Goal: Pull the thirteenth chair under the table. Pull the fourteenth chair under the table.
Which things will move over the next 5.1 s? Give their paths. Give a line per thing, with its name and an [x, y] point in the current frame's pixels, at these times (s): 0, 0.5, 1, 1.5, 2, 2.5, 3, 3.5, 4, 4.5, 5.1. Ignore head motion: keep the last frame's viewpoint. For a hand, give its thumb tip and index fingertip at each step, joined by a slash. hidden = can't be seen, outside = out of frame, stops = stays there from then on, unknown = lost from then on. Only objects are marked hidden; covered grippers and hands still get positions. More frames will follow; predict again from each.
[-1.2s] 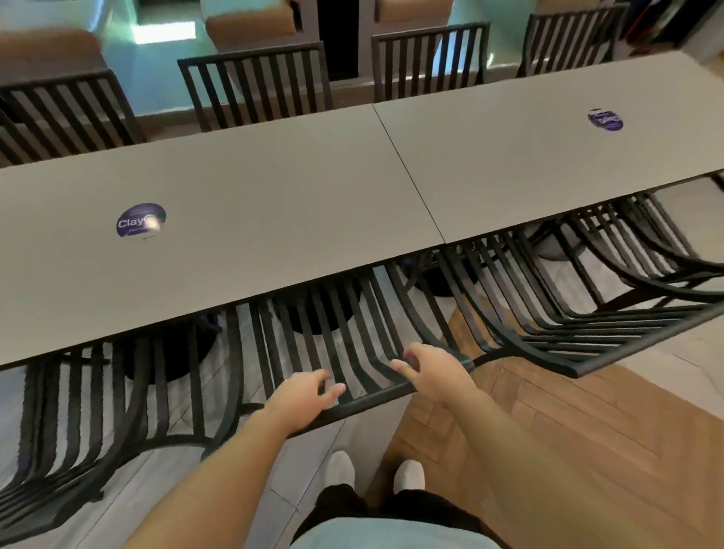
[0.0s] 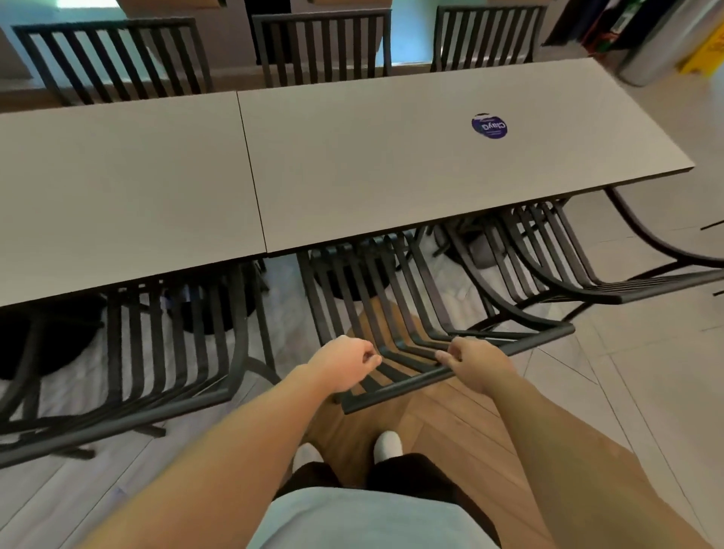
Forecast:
dark slatted armchair: [407, 328] [407, 328] [412, 326] [422, 321] [416, 311] [422, 305] [433, 294] stops
dark slatted armchair: [588, 258] [588, 258] [588, 258] [588, 258] [588, 258] [588, 258] [588, 258] [588, 258] [588, 258] [581, 272] [583, 265]
left hand: [380, 355]/[375, 356] [410, 357]/[394, 361] [426, 385]/[399, 362] [434, 376]/[412, 372] [422, 358]/[399, 351] [452, 337]/[416, 324] [540, 260]/[528, 265] [646, 262]/[629, 267] [673, 285]/[643, 277] [641, 296]/[632, 276] [636, 278]/[633, 265]
right hand: [438, 351]/[450, 358] [473, 347]/[480, 352] [493, 363]/[499, 353] [500, 355]/[505, 344] [484, 334]/[494, 326] [486, 334]/[483, 315] [601, 256]/[602, 265] [687, 262]/[686, 267] [711, 273]/[710, 276] [711, 285]/[703, 280] [703, 269]/[696, 265]

